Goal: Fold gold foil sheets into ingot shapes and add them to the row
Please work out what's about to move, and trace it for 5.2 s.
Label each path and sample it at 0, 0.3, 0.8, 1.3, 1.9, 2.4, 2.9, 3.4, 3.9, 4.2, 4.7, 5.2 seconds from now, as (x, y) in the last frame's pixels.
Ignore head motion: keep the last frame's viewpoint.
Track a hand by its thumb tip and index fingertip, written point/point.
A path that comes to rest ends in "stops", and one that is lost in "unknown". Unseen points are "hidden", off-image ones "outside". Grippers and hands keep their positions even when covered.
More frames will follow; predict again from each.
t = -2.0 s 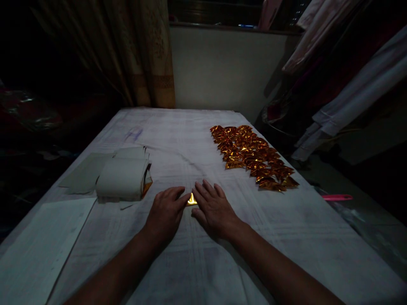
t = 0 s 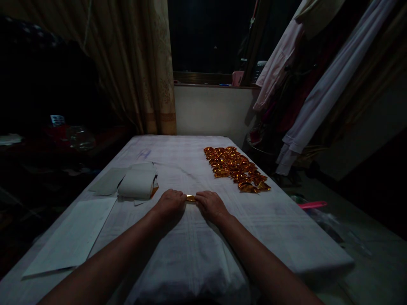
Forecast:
left hand: (182, 202)/(183, 203) (185, 201)/(184, 205) (183, 203)/(182, 204) (189, 205)/(184, 205) (190, 202)/(184, 203) (190, 201)/(179, 201) (186, 201)/(178, 197) (187, 198)/(183, 198) (184, 196)/(183, 198) (180, 196)/(181, 198) (184, 201)/(183, 201) (182, 194)/(182, 195)
right hand: (197, 203)/(193, 200) (200, 197)/(199, 201) (199, 200)/(199, 196) (200, 195)/(202, 196) (199, 196)/(200, 197) (199, 196)/(200, 197) (201, 195)/(200, 197) (199, 194)/(200, 195) (192, 199)/(194, 196) (202, 198)/(200, 196) (198, 201)/(199, 198) (196, 198)/(195, 200)

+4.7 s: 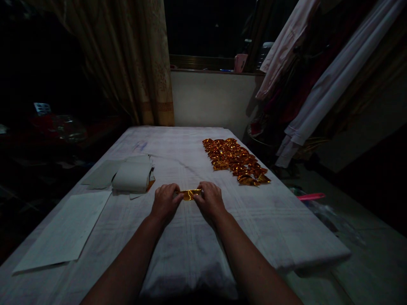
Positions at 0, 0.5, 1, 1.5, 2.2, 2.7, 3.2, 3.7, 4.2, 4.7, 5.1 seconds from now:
gold foil ingot piece: (190, 194) (185, 189) (184, 186) (184, 187) (189, 181) (189, 181) (188, 180) (189, 186) stops
left hand: (181, 195)/(180, 194) (178, 188)/(179, 188) (175, 186)/(177, 185) (175, 189)/(176, 185) (181, 179)/(181, 180) (180, 180)/(181, 181) (180, 181)/(181, 180) (180, 186)/(181, 189) (180, 188)/(180, 193) stops
right hand: (196, 194)/(197, 191) (193, 192)/(193, 193) (193, 190)/(189, 186) (195, 188)/(189, 187) (198, 181)/(194, 178) (198, 181)/(194, 179) (197, 181)/(192, 178) (198, 188)/(193, 188) (197, 189)/(194, 192) stops

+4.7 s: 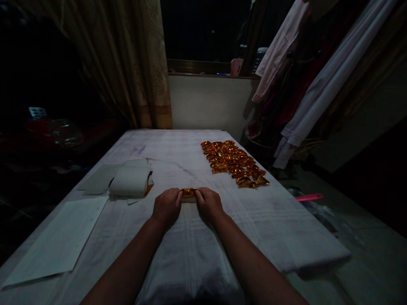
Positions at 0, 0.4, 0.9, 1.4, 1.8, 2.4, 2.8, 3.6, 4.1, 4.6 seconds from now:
gold foil ingot piece: (188, 192) (188, 193) (189, 193) (190, 192) (214, 178) (225, 175) stops
right hand: (197, 192)/(193, 195) (196, 192)/(193, 195) (196, 191)/(193, 195) (200, 191)/(197, 193) (223, 177)/(221, 177) (233, 173)/(232, 173) (223, 183)/(221, 183) stops

